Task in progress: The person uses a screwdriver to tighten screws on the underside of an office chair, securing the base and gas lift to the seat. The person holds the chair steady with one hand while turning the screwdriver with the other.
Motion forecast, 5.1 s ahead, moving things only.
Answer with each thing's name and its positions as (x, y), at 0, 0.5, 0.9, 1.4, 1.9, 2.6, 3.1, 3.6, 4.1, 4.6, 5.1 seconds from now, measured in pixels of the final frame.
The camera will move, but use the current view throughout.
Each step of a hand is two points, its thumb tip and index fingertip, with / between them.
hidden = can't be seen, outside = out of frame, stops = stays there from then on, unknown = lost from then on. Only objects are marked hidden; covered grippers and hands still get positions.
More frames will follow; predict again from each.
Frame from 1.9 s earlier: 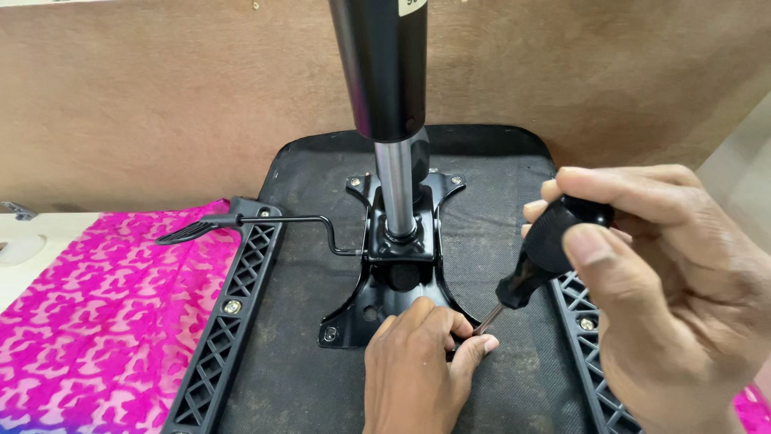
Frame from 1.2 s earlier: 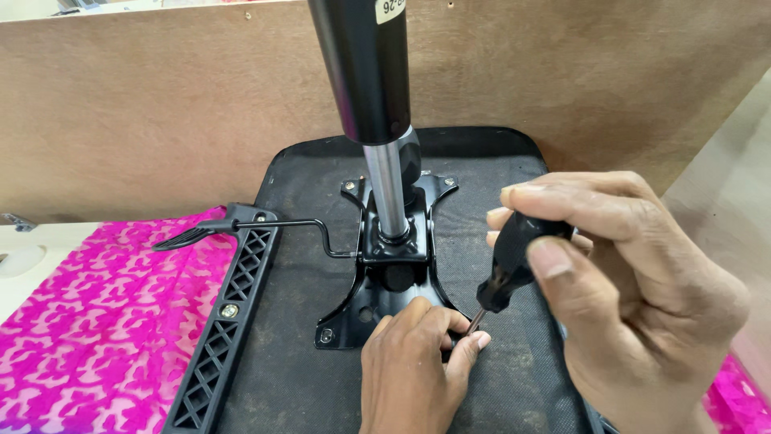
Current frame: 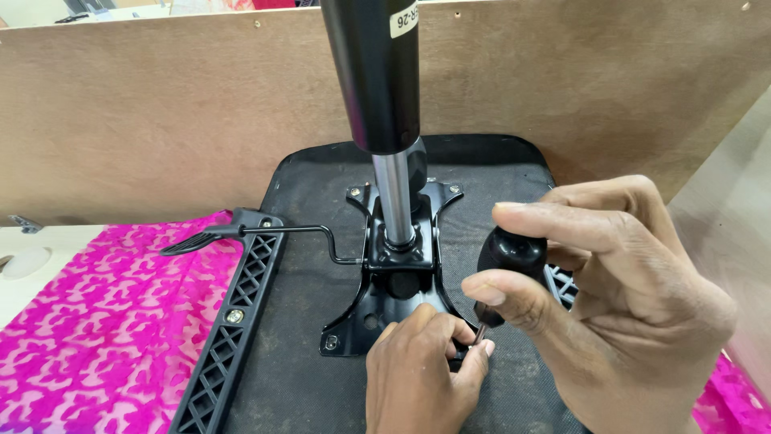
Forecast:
black-handled screwdriver: (506, 268) (516, 263) (504, 264) (510, 258) (532, 248) (573, 270) (565, 270) (546, 273) (536, 263) (508, 273) (525, 278)
left hand: (486, 349)/(465, 341) (488, 339)/(461, 336) (482, 342)/(456, 341) (470, 343)/(450, 343) (473, 338)/(451, 334) (472, 353)/(467, 336) (477, 361)/(472, 338) (484, 367)/(470, 335) (492, 365)/(465, 339) (487, 347)/(461, 343) (483, 348)/(461, 342)
right hand: (477, 263)/(509, 200) (543, 230)/(536, 199) (499, 246)/(530, 194) (508, 239)/(536, 182) (533, 232)/(560, 162) (543, 262)/(630, 178) (537, 264)/(611, 184) (570, 264)/(582, 193) (554, 258)/(569, 191) (506, 271)/(525, 204) (513, 283)/(541, 221)

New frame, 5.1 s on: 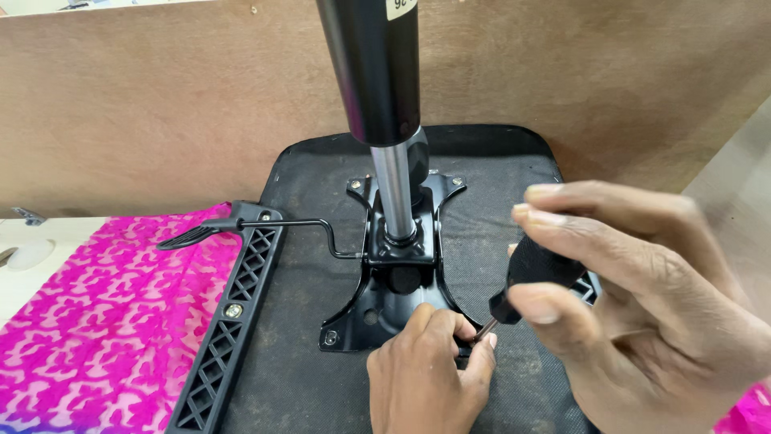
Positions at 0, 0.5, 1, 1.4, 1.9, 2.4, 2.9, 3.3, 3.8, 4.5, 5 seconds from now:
black-handled screwdriver: (530, 272) (528, 262) (524, 258) (541, 263) (549, 255) (550, 259) (539, 262) (540, 262) stops
left hand: (487, 343)/(465, 337) (489, 342)/(467, 339) (491, 344)/(467, 339) (491, 343)/(467, 337) (487, 344)/(466, 341) (491, 342)/(465, 337) (490, 343)/(466, 337) (494, 345)/(468, 338) (503, 352)/(470, 335) (498, 343)/(471, 335) (498, 342)/(471, 334)
right hand: (517, 278)/(548, 214) (549, 244)/(564, 198) (546, 239)/(552, 193) (561, 240)/(568, 196) (577, 220)/(587, 185) (581, 226)/(585, 186) (569, 242)/(581, 202) (541, 240)/(567, 200) (534, 248)/(556, 200) (559, 237)/(570, 200) (535, 253)/(565, 205)

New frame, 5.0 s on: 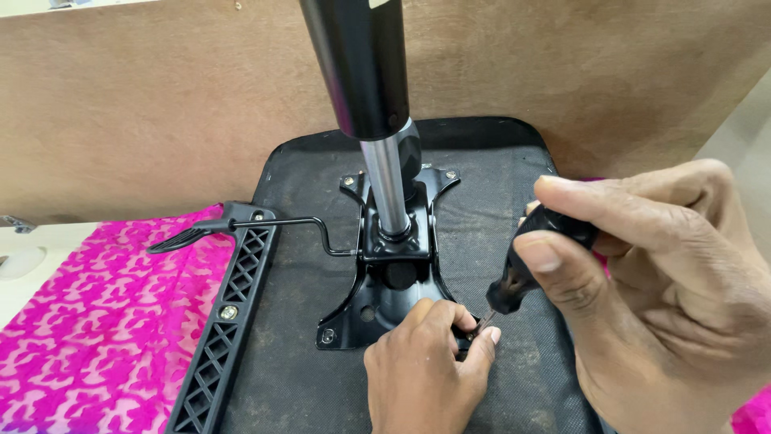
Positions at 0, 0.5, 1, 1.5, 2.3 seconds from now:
right hand: (526, 245)/(554, 196) (525, 236)/(560, 188) (496, 261)/(544, 201) (532, 247)/(557, 202) (533, 245)/(561, 210)

